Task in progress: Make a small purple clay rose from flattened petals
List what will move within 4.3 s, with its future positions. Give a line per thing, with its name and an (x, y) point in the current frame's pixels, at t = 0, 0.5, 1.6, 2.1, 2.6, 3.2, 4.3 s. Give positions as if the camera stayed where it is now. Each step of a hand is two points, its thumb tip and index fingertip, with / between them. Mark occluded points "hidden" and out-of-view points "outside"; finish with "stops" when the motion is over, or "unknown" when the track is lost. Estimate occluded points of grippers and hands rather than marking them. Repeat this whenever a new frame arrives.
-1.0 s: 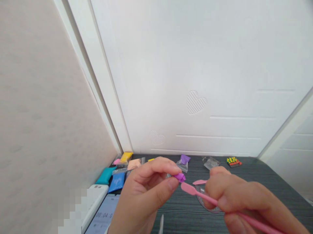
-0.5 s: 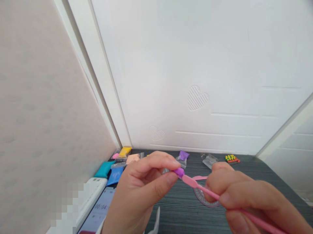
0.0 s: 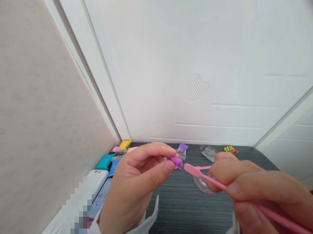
purple clay rose: (177, 162) (180, 164) (181, 169) (182, 172) (184, 175) (189, 188) (192, 190)
pink spatula-tipped sculpting tool: (242, 197) (240, 201) hidden hidden (244, 190) (250, 185) (251, 182)
left hand: (173, 165)/(175, 154) (177, 166)/(177, 160) (178, 170)/(180, 164) (177, 173)/(181, 165) (179, 177)/(182, 169) (182, 186)/(187, 180) (185, 178)/(190, 181)
right hand: (245, 214)/(229, 195) (243, 215)/(230, 203) unknown

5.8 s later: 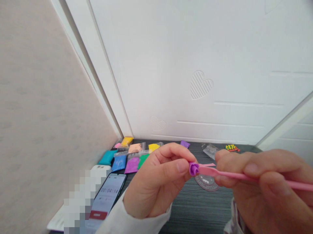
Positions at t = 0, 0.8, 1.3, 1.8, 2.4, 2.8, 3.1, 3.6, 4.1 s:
purple clay rose: (194, 170) (193, 170) (195, 172) (194, 172) (193, 175) (194, 174) (194, 171) (194, 165) (193, 162)
right hand: (272, 185)/(251, 173) (273, 181)/(253, 172) (277, 184)/(253, 176) (269, 182)/(254, 177) (267, 177)/(250, 174) (273, 180)/(251, 175) (271, 178)/(254, 174) (266, 175)/(249, 173) (262, 174)/(247, 174)

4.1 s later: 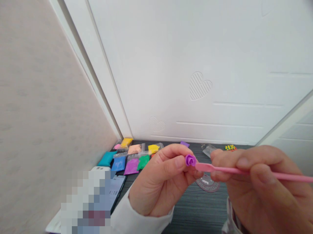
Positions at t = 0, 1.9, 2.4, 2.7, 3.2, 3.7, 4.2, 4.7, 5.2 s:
purple clay rose: (190, 161) (194, 170) (189, 158) (191, 156) (177, 171) (174, 176) stops
pink spatula-tipped sculpting tool: (252, 173) (254, 182) (245, 188) (231, 203) (220, 213) (195, 192) stops
black-handled scissors: hidden (242, 184) (242, 184) (242, 184) (242, 184) (242, 184) (240, 180) (245, 183) (216, 186)
left hand: (186, 160)/(185, 159) (190, 172)/(188, 162) (187, 164)/(187, 156) (187, 163)/(189, 154) (177, 174)/(176, 169) (174, 178)/(174, 174) (174, 177)/(174, 174) (172, 177)/(171, 174) (172, 176)/(172, 173)

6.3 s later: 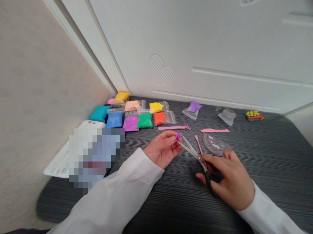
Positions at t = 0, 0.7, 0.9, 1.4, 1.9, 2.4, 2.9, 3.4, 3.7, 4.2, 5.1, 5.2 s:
purple clay rose: (179, 137) (181, 138) (181, 138) (182, 138) (182, 138) (182, 138) (182, 137) (168, 125) (166, 123) (171, 128) (175, 132) (175, 132)
black-handled scissors: (201, 161) (202, 162) (202, 162) (202, 161) (202, 162) (202, 161) (202, 161) (204, 159) (210, 153) (247, 147) (258, 148) (256, 145)
left hand: (176, 140)/(177, 136) (179, 142)/(179, 138) (179, 142)/(178, 137) (179, 142)/(178, 137) (180, 142)/(178, 137) (180, 141)/(178, 137) (181, 141)/(179, 137) (165, 128)/(166, 126) (163, 127)/(164, 123) (168, 131)/(169, 127) (173, 134)/(172, 130) (173, 134)/(172, 131)
right hand: (201, 176)/(201, 161) (201, 176)/(201, 162) (201, 175)/(201, 162) (201, 176)/(201, 163) (201, 175)/(201, 163) (202, 175)/(200, 163) (201, 176)/(201, 163) (205, 172)/(204, 160) (210, 169)/(209, 155) (239, 159)/(236, 142) (254, 153)/(258, 150) (254, 153)/(256, 148)

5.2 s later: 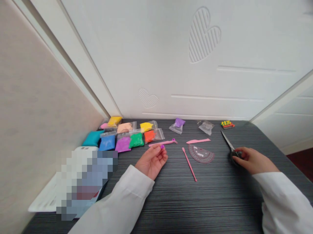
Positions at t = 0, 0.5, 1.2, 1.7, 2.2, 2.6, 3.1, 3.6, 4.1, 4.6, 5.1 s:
purple clay rose: (162, 147) (163, 149) (165, 151) (165, 151) (165, 149) (164, 150) (166, 151) (162, 148) (168, 154) (167, 152) (165, 145)
left hand: (161, 149)/(160, 146) (162, 151)/(161, 147) (164, 152)/(164, 149) (164, 152)/(164, 149) (164, 152)/(165, 149) (162, 152)/(162, 148) (165, 152)/(165, 149) (162, 151)/(161, 148) (166, 155)/(165, 152) (166, 154)/(165, 151) (166, 148)/(164, 144)
right hand: (233, 157)/(234, 152) (233, 156)/(234, 152) (233, 156)/(233, 151) (233, 156)/(233, 151) (233, 156)/(232, 152) (233, 156)/(231, 151) (233, 151)/(230, 149) (220, 150)/(219, 149) (221, 150)/(219, 148) (221, 150)/(219, 148) (230, 143)/(227, 139)

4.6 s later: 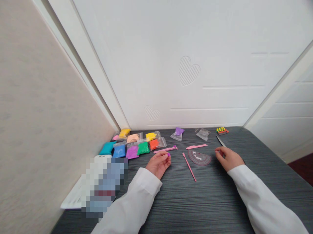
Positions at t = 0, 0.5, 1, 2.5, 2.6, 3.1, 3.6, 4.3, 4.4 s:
purple clay rose: (169, 155) (167, 148) (153, 81) (170, 152) (169, 151) (167, 149) (167, 148) (169, 150) (169, 150)
pink spatula-tipped sculpting tool: (189, 166) (189, 166) (189, 166) (189, 166) (190, 167) (189, 158) (191, 158) (199, 161) (200, 162)
left hand: (168, 156)/(167, 154) (167, 151)/(166, 148) (153, 87)/(156, 82) (169, 153)/(170, 150) (167, 152)/(169, 148) (166, 150)/(166, 147) (166, 151)/(167, 147) (169, 153)/(169, 149) (168, 153)/(168, 150)
right hand: (217, 153)/(215, 151) (221, 145)/(220, 142) (247, 107)/(248, 111) (187, 154)/(185, 153) (185, 158)/(184, 156) (191, 157)/(189, 157) (189, 155)/(188, 154) (197, 153)/(193, 153) (198, 153)/(194, 153)

